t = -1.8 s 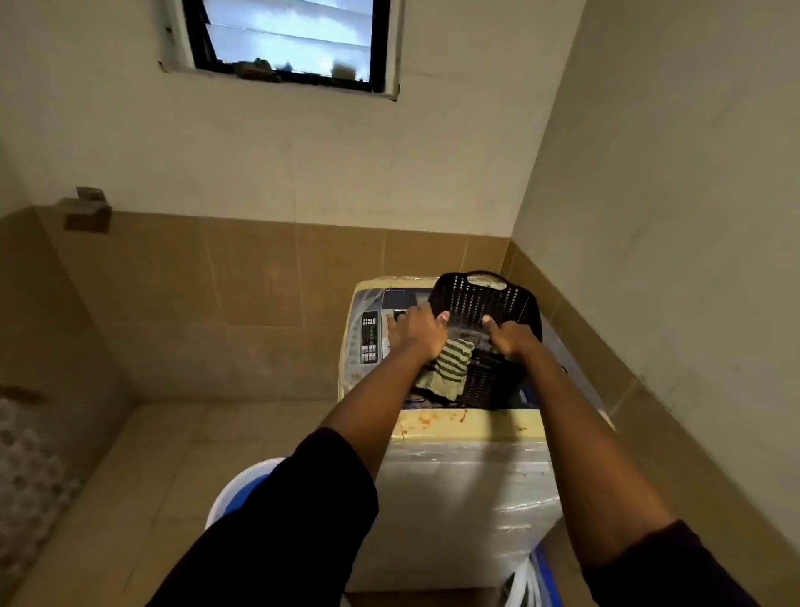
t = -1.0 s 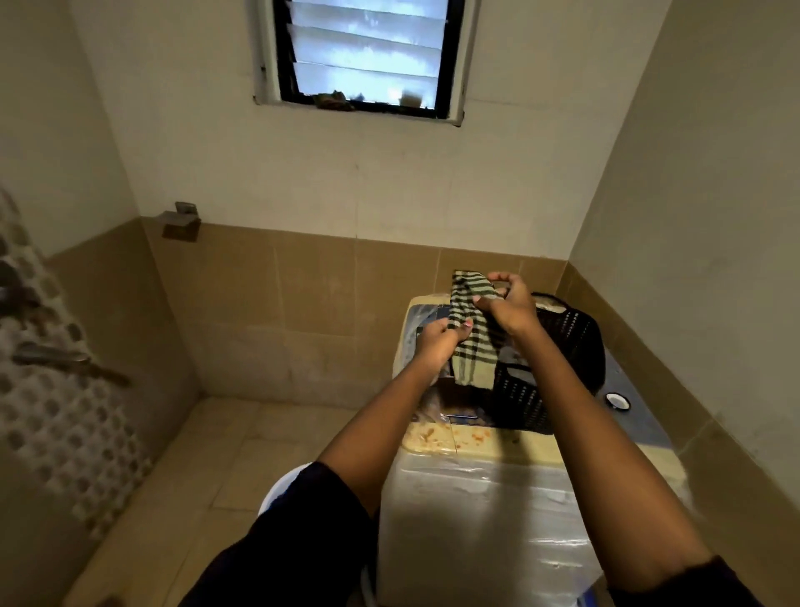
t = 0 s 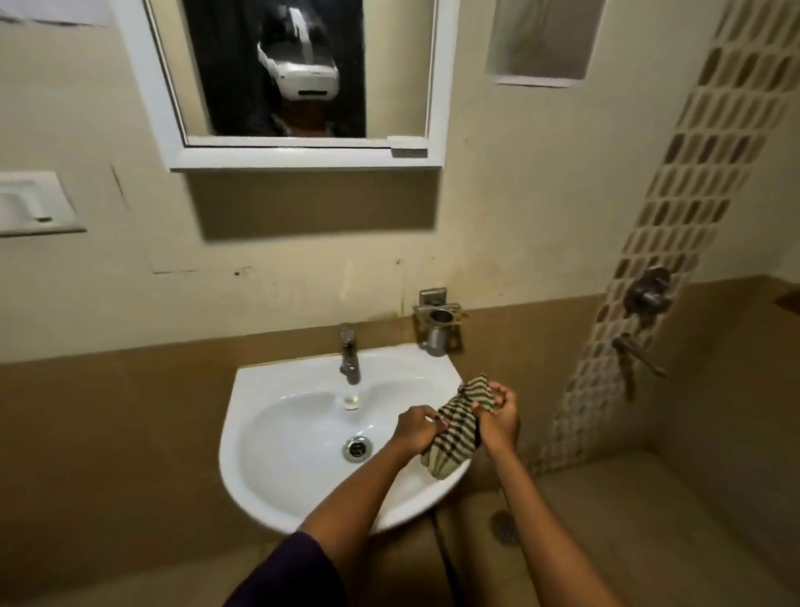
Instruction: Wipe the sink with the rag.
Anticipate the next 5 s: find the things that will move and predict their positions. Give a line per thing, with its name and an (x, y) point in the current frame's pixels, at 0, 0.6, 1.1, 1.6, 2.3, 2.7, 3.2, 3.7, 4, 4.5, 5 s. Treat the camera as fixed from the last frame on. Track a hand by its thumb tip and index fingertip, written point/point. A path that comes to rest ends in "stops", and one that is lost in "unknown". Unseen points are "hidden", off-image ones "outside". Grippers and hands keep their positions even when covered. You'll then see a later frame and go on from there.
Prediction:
green and black checked rag: (458, 428) (473, 423) (460, 426) (435, 380) (366, 379) (356, 390) (327, 369) (270, 387) (237, 408) (281, 506) (398, 509)
left hand: (450, 420)/(445, 426) (457, 421)/(464, 420) (443, 433)/(451, 426) (337, 381)/(353, 370) (239, 420)/(241, 418) (231, 420)/(232, 412) (230, 420)/(229, 417) (218, 425)/(229, 417) (184, 416)/(197, 419) (227, 426)/(230, 425) (232, 441)/(223, 432)
right hand: (474, 410)/(488, 388) (485, 398)/(496, 392) (452, 415)/(477, 423) (434, 361)/(449, 364) (363, 371)/(359, 359) (357, 382)/(363, 367) (307, 366)/(323, 360) (253, 380)/(258, 370) (224, 412)/(218, 410) (268, 528)/(239, 487) (368, 544)/(364, 513)

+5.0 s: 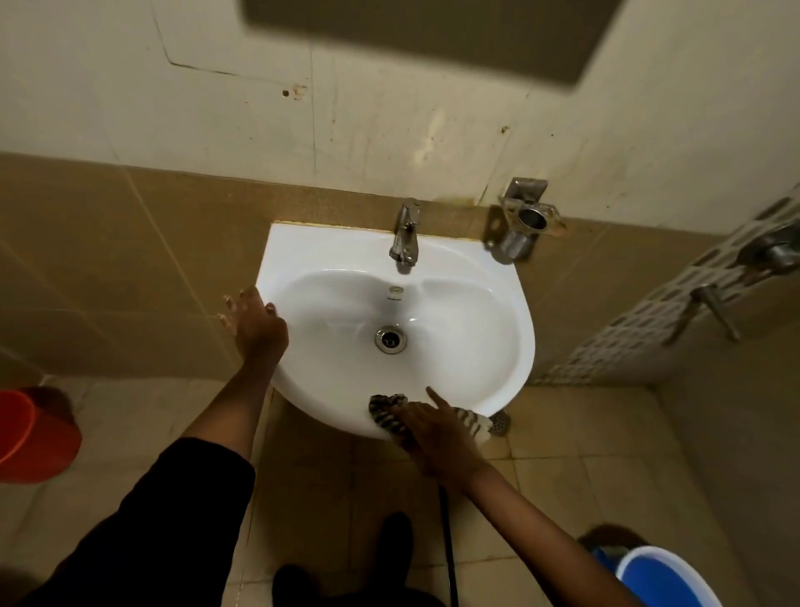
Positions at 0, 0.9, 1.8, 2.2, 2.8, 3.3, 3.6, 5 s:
green and black checked rag: (431, 419) (488, 307) (303, 322) (331, 309) (455, 340) (448, 311) (466, 323) (363, 336)
right hand: (397, 446)/(396, 414) (475, 328)/(469, 318) (289, 330)/(291, 324) (314, 314)/(321, 295) (430, 363)/(423, 355) (438, 336)/(438, 332) (444, 341)/(437, 331) (357, 348)/(371, 335)

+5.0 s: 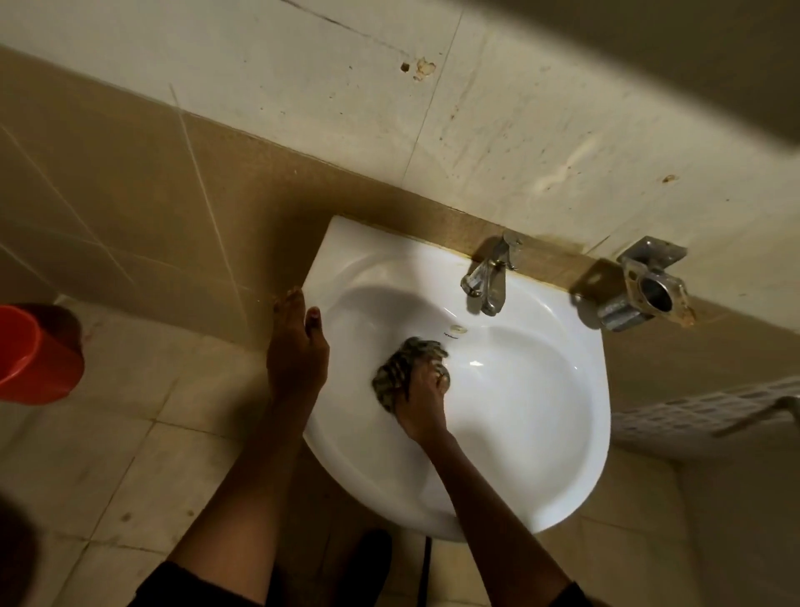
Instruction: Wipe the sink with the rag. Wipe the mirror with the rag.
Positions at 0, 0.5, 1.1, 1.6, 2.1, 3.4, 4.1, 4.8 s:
green and black checked rag: (405, 370) (488, 373) (501, 387) (387, 459) (573, 446) (603, 451) hidden hidden
left hand: (313, 312)/(295, 291) (314, 312)/(295, 292) (315, 312)/(296, 292) (312, 313)/(294, 292) (435, 351)/(452, 358) (638, 408)/(636, 389) unknown
right hand: (396, 385)/(413, 369) (500, 419)/(490, 384) (505, 391)/(499, 384) (394, 438)/(382, 433) (649, 423)/(548, 392) (590, 443)/(603, 431) unknown

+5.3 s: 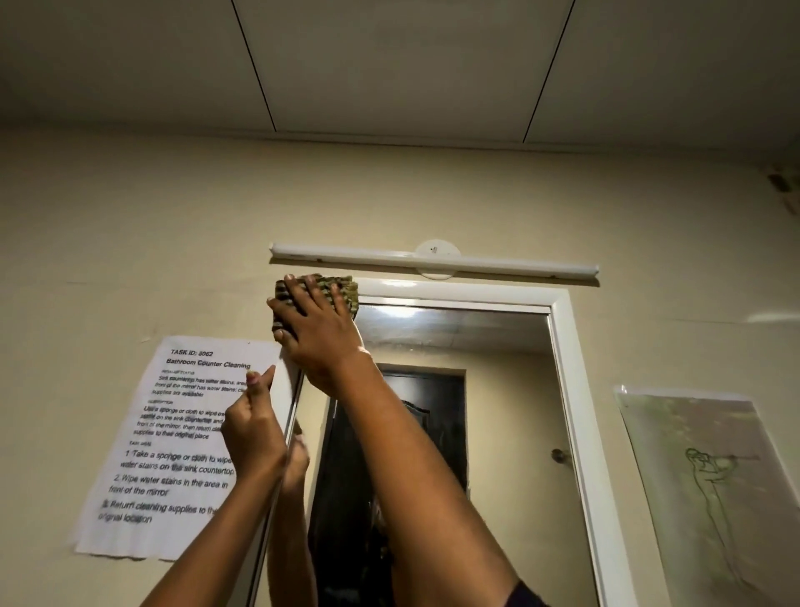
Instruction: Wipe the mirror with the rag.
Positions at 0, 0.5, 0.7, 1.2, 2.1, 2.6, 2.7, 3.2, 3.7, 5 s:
green and black checked rag: (318, 304) (542, 328) (537, 352) (299, 364) (580, 465) (301, 414) (298, 423) (596, 523) (322, 486) (289, 567)
left hand: (246, 372)/(269, 365) (246, 374)/(269, 367) (241, 372)/(266, 366) (228, 381)/(242, 366) (249, 378)/(266, 368) (216, 392)/(257, 382) (225, 422)/(258, 413) (246, 486)/(242, 463) (211, 492)/(245, 472) (202, 556)/(225, 540)
right hand: (280, 327)/(273, 293) (507, 337)/(522, 302) (498, 343)/(519, 314) (256, 392)/(252, 356) (558, 475)/(573, 432) (262, 448)/(269, 388) (257, 455)/(259, 400) (562, 536)/(593, 485) (276, 527)/(284, 454) outside/(240, 549)

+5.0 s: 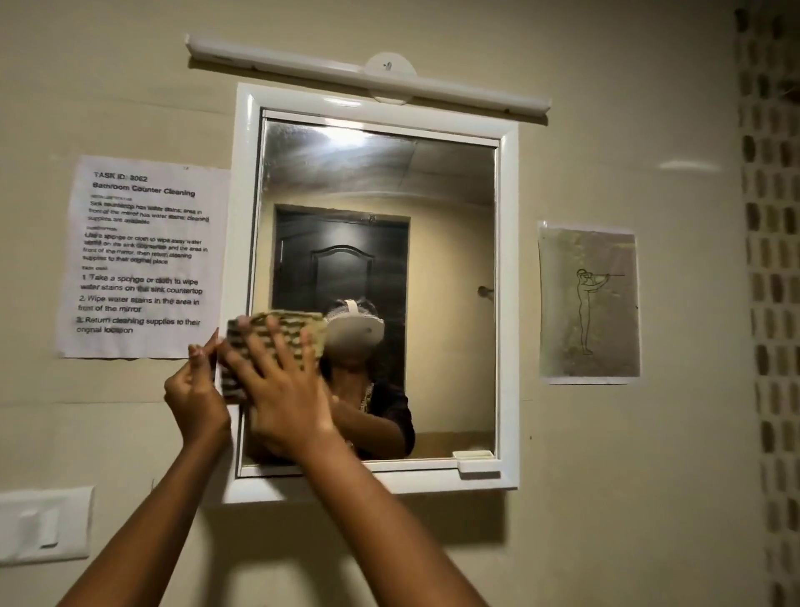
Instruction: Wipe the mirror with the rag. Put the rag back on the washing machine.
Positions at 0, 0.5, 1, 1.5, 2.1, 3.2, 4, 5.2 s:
green and black checked rag: (272, 350) (497, 369) (282, 433) (470, 437) (477, 485) outside hidden hidden
left hand: (197, 344)/(212, 336) (219, 350)/(210, 337) (219, 349)/(214, 337) (220, 352)/(213, 337) (220, 352)/(211, 337) outside unknown
right hand: (246, 398)/(229, 339) (462, 385)/(486, 338) (258, 484)/(235, 428) (488, 477)/(446, 436) (447, 507)/(479, 468) outside unknown

